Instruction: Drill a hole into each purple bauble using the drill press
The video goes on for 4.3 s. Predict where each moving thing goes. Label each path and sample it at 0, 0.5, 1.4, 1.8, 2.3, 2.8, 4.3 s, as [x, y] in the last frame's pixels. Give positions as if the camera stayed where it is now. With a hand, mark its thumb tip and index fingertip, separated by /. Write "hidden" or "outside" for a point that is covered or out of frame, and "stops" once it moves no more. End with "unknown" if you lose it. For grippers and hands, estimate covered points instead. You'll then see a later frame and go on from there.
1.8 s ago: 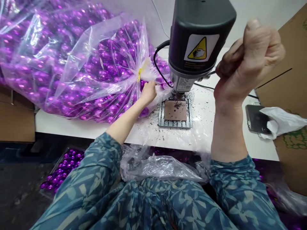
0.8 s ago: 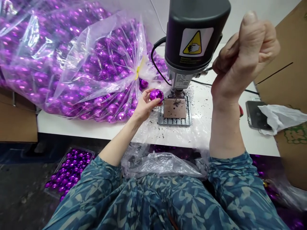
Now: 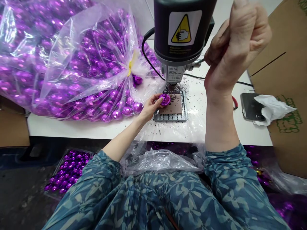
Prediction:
drill press feed lever: [202, 60] [202, 61] [200, 64] [199, 66] [199, 68] [203, 58] [203, 58]
shiny purple bauble: [165, 100] [170, 101] [171, 100] [172, 100] [171, 100] [167, 102] hidden
shiny purple bauble: [137, 80] [137, 80] [137, 80] [137, 80] [137, 80] [137, 80] [158, 96]
left hand: [164, 97]/[163, 95] [170, 102]/[168, 96] [173, 107]/[169, 96] [173, 107]/[169, 96] [174, 107]/[169, 96] [173, 108]/[168, 97] [159, 95]/[158, 91]
right hand: [259, 0]/[226, 42] [257, 6]/[220, 42] [235, 25]/[219, 64] [222, 61]/[210, 84] [211, 78]/[204, 93] outside/[237, 32] outside/[234, 36]

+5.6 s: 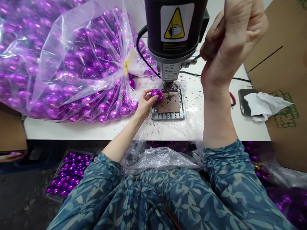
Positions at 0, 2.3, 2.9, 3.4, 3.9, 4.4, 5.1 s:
drill press feed lever: [198, 56] [196, 66] [197, 56] [197, 54] [198, 55] [198, 56] [198, 57]
shiny purple bauble: [157, 95] [169, 99] [165, 102] [160, 145] hidden hidden hidden
shiny purple bauble: [132, 84] [132, 84] [132, 84] [132, 84] [144, 88] [155, 92] [167, 99]
left hand: [158, 95]/[153, 90] [172, 104]/[166, 95] [171, 106]/[166, 99] [145, 95]/[149, 92] unknown
right hand: outside/[221, 33] [210, 69]/[207, 91] outside/[222, 37] outside/[223, 36] outside/[221, 38] outside/[220, 38] outside/[215, 40]

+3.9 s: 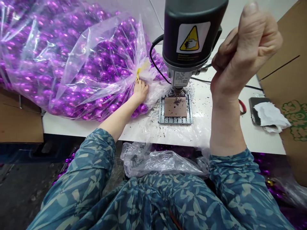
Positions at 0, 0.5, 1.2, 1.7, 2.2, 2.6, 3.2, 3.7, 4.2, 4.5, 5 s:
drill press feed lever: [210, 65] [209, 66] [210, 68] [210, 70] [207, 73] [206, 74] [209, 65] [210, 63] [210, 64] [209, 65] [209, 67]
shiny purple bauble: [153, 92] [163, 97] [174, 103] [176, 104] [176, 104] [176, 103] [173, 109] [169, 152] hidden hidden hidden
shiny purple bauble: hidden [145, 84] [145, 84] [145, 84] [145, 84] [145, 84] [145, 84] [145, 84] [147, 87] [149, 89] [170, 97]
right hand: [258, 3]/[233, 50] [265, 9]/[232, 50] [262, 20]/[227, 52] [250, 34]/[221, 71] [229, 71]/[219, 94] [218, 83]/[214, 101] outside/[242, 39] outside/[236, 39] [251, 3]/[232, 43] [255, 6]/[232, 41] [262, 18]/[227, 47]

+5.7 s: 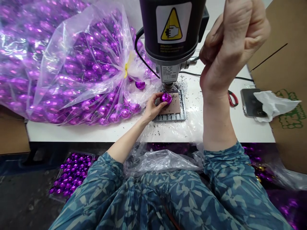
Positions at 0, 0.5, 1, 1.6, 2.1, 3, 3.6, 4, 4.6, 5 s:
drill press feed lever: [197, 58] [197, 59] [195, 64] [195, 66] [197, 58] [196, 54] [196, 56] [197, 57] [197, 58] [195, 63]
shiny purple bauble: [140, 85] [140, 85] [140, 85] [140, 85] [140, 85] [138, 81] [156, 97] [165, 99] [168, 100] [168, 100]
left hand: [168, 102]/[163, 95] [173, 105]/[167, 95] [173, 106]/[167, 96] [172, 106]/[166, 96] [172, 106]/[165, 97] [144, 84]/[139, 77] [158, 98]/[155, 90] [168, 103]/[162, 95] [173, 106]/[166, 96] [173, 106]/[167, 96]
right hand: outside/[208, 33] outside/[217, 44] [230, 47]/[210, 80] [208, 71]/[207, 91] outside/[222, 43] outside/[223, 21] outside/[222, 32] outside/[218, 33] outside/[217, 44] [230, 45]/[208, 77]

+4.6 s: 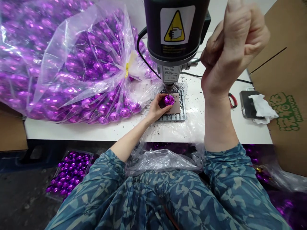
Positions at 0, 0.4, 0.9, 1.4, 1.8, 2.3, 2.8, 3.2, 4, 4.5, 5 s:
drill press feed lever: [199, 60] [197, 65] [196, 67] [197, 62] [196, 59] [197, 58] [197, 57] [197, 57] [197, 59] [199, 61] [199, 62]
shiny purple bauble: [169, 100] [169, 100] [169, 100] [169, 101] [161, 152] hidden hidden hidden hidden hidden hidden
shiny purple bauble: hidden hidden hidden hidden hidden hidden [139, 93] [142, 91] [149, 95] [155, 102] [163, 101]
left hand: [173, 106]/[167, 96] [173, 106]/[167, 96] [173, 106]/[167, 96] [173, 106]/[166, 97] [169, 156]/[170, 145] [136, 109]/[138, 96] [137, 102]/[138, 105] [141, 90]/[143, 84] [142, 89]/[149, 88] [153, 96]/[155, 99] [164, 100]/[162, 95]
right hand: [250, 5]/[218, 47] [231, 48]/[208, 79] [209, 73]/[209, 92] [242, 28]/[213, 66] outside/[223, 41] outside/[219, 46] outside/[217, 47] outside/[219, 47] outside/[218, 48] [250, 3]/[217, 48] outside/[215, 46]

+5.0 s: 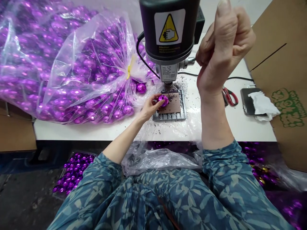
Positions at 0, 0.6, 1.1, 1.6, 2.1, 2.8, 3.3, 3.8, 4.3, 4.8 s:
shiny purple bauble: [163, 101] [168, 100] [167, 99] [169, 99] [170, 99] [170, 100] [167, 108] hidden hidden hidden
shiny purple bauble: [141, 88] [141, 88] [141, 88] [141, 88] [141, 88] [141, 88] [141, 88] [141, 88] [143, 85] [154, 100]
left hand: [165, 100]/[162, 95] [170, 103]/[168, 94] [168, 102]/[166, 93] [172, 105]/[167, 96] [173, 105]/[167, 96] [173, 104]/[167, 96] [173, 113]/[167, 105] [163, 155]/[168, 148] [147, 88]/[146, 84] [147, 94]/[150, 88]
right hand: [228, 1]/[208, 45] [228, 2]/[209, 47] [227, 4]/[206, 45] [225, 13]/[208, 57] [211, 55]/[206, 82] [203, 75]/[198, 91] outside/[219, 38] unknown

